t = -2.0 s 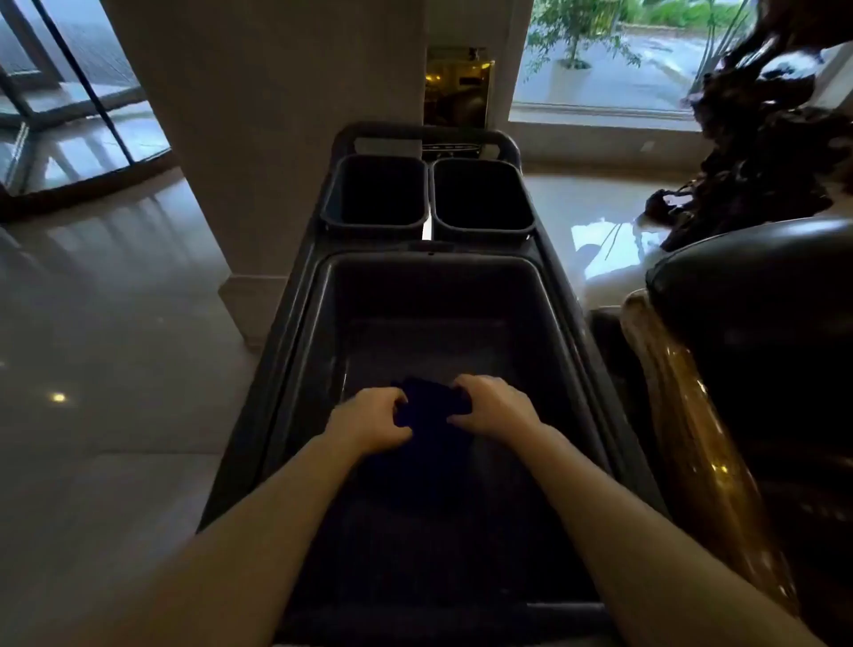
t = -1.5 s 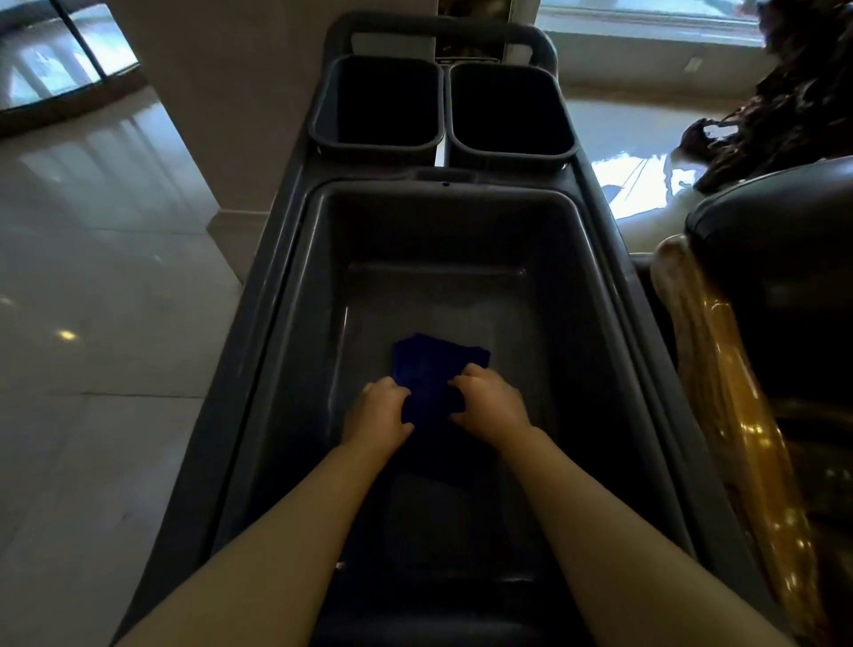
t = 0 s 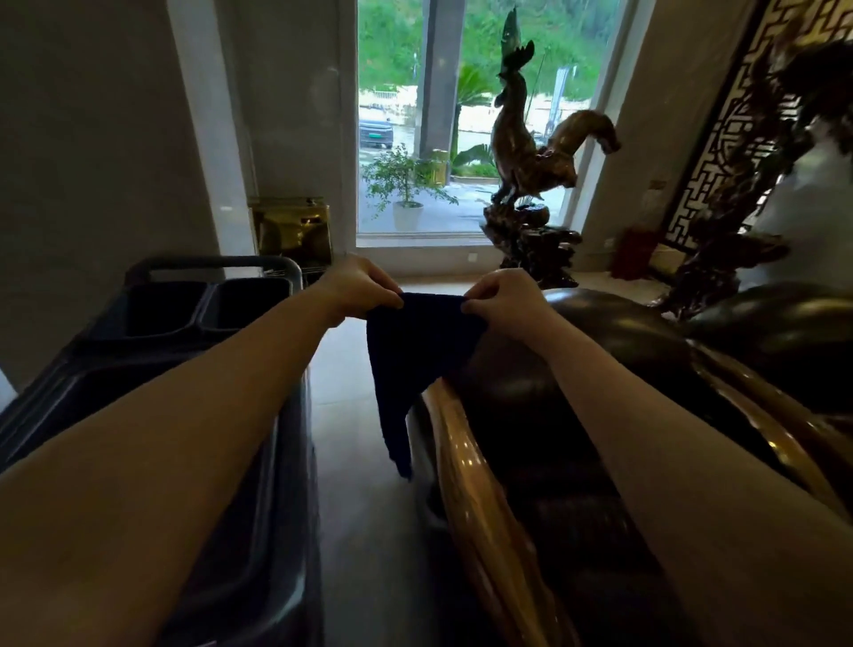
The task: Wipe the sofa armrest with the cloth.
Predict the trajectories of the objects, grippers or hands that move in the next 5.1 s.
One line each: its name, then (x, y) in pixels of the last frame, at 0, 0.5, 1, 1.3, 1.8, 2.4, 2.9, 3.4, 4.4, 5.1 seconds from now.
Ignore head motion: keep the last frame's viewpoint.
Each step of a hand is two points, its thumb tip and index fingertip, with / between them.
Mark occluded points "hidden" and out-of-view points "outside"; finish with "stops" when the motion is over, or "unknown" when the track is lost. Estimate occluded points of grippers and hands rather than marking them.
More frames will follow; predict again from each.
dark blue cloth: (416, 354) (488, 385) (486, 371) (507, 407) (486, 488) (468, 466) (456, 435) (447, 417) (459, 380) (547, 307)
left hand: (397, 302)/(398, 294) (473, 343)/(474, 338) (469, 361)/(472, 359) (493, 401)/(496, 399) (459, 458)/(453, 448) (472, 486)/(459, 463) (454, 435)/(446, 417) (444, 408)/(436, 394) (446, 374)/(450, 370) (537, 295)/(541, 290)
right hand: (464, 308)/(463, 305) (521, 339)/(518, 336) (504, 353)/(501, 353) (522, 389)/(520, 387) (491, 461)/(487, 451) (470, 471)/(471, 447) (452, 428)/(454, 407) (444, 400)/(444, 385) (461, 374)/(459, 371) (555, 296)/(554, 290)

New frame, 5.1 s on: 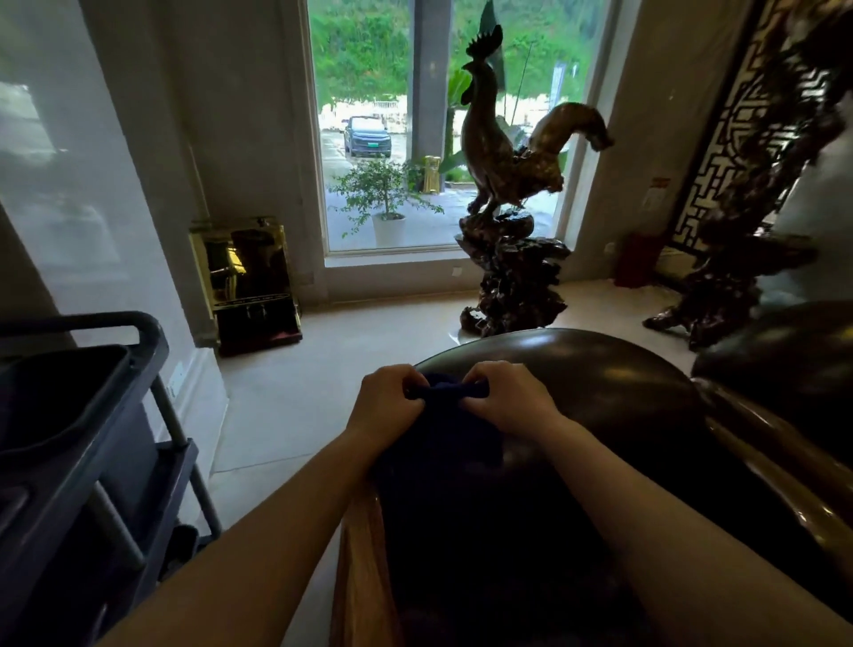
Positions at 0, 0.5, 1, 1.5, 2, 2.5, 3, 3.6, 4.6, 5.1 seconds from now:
dark blue cloth: (443, 427) (766, 546) outside outside outside outside outside (847, 536) (756, 455) (725, 433)
left hand: (430, 401)/(438, 390) (745, 504)/(758, 489) outside outside outside outside (833, 529)/(829, 516) (851, 539)/(822, 516) (745, 452)/(729, 436) (722, 429)/(705, 416)
right hand: (464, 399)/(466, 385) (804, 512)/(790, 483) outside outside outside outside outside (846, 540)/(837, 515) (755, 452)/(753, 431) (726, 428)/(724, 412)

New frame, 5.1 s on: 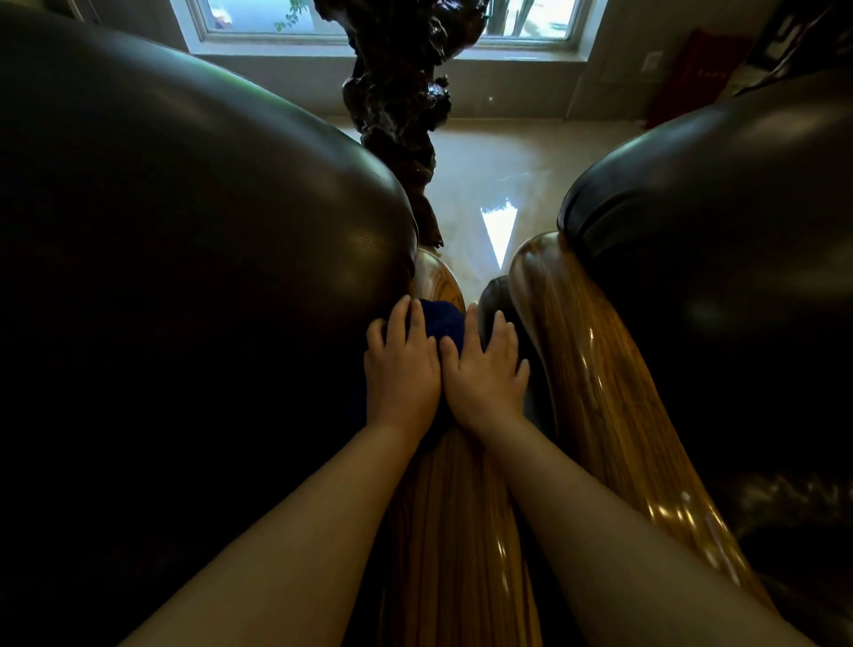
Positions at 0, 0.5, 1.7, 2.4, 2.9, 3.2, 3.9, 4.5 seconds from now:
dark blue cloth: (441, 350) (440, 358) hidden hidden hidden hidden outside (655, 431)
left hand: (428, 339)/(409, 302) (433, 347)/(425, 313) unknown
right hand: (445, 337)/(475, 300) (448, 354)/(455, 320) unknown

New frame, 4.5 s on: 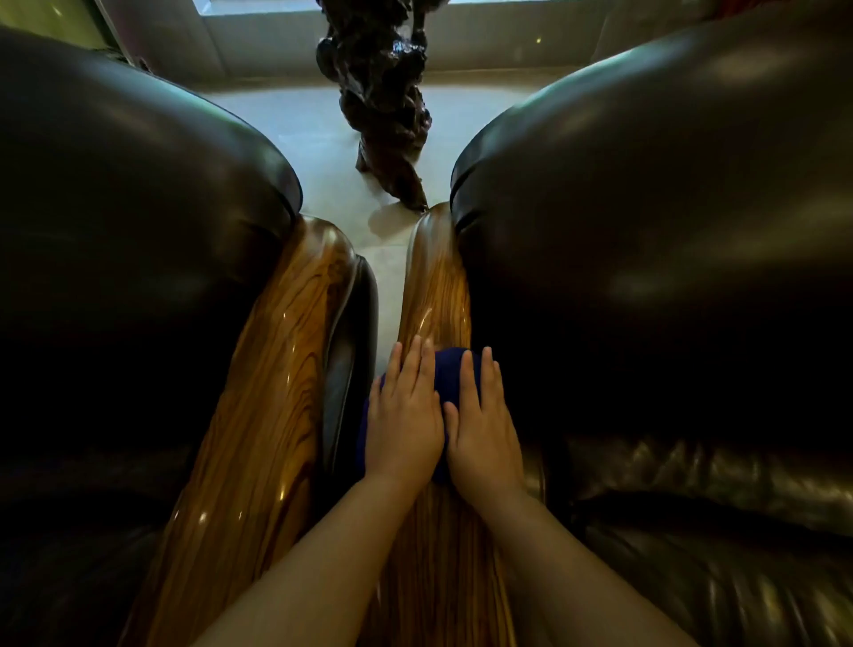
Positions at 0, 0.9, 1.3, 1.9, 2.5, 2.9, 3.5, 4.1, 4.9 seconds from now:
dark blue cloth: (445, 394) (442, 304) (447, 335) (597, 58) hidden hidden hidden hidden outside
left hand: (429, 386)/(423, 334) (429, 310)/(424, 270) (420, 312)/(427, 306) outside unknown
right hand: (445, 396)/(473, 347) (454, 311)/(455, 277) (466, 320)/(456, 306) outside unknown

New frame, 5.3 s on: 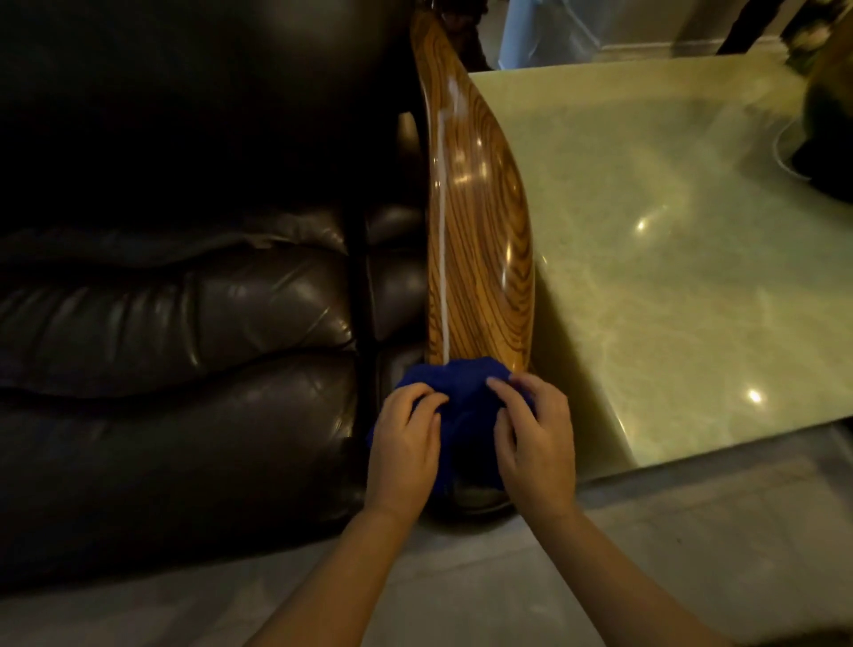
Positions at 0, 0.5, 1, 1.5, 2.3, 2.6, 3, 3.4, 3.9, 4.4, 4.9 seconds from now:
dark blue cloth: (460, 411) (460, 376) (460, 284) (462, 209) (458, 117) (451, 91) (447, 64) (458, 76) (460, 74) outside hidden
left hand: (431, 414)/(437, 384) (454, 373)/(432, 320) (455, 278)/(434, 226) (457, 199)/(437, 142) (448, 112)/(433, 68) (442, 81)/(427, 52) (440, 45)/outside (432, 36)/(435, 25) (433, 53)/(437, 45) outside unknown
right hand: (503, 405)/(499, 372) (471, 375)/(489, 328) (472, 280)/(481, 236) (473, 202)/(487, 165) (466, 100)/(473, 73) (456, 74)/(460, 50) (448, 51)/(458, 28) (469, 60)/(464, 43) (477, 43)/(470, 41) outside unknown

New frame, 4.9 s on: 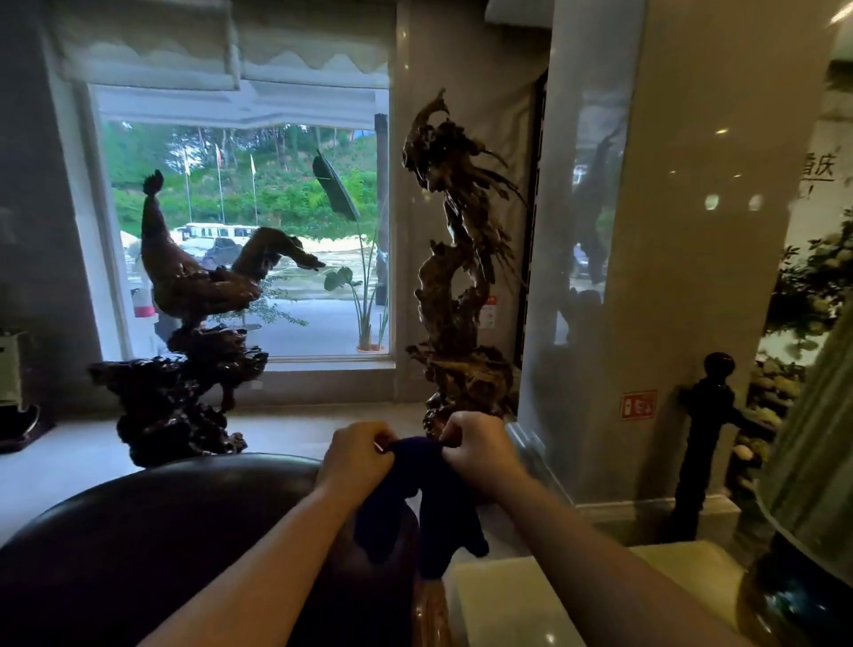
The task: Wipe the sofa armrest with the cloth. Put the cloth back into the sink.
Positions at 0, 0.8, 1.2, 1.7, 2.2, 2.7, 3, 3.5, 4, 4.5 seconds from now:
dark blue cloth: (422, 491) outside hidden hidden hidden hidden hidden hidden hidden hidden
left hand: (383, 454)/(397, 445) outside unknown
right hand: (444, 443)/(440, 443) outside outside unknown

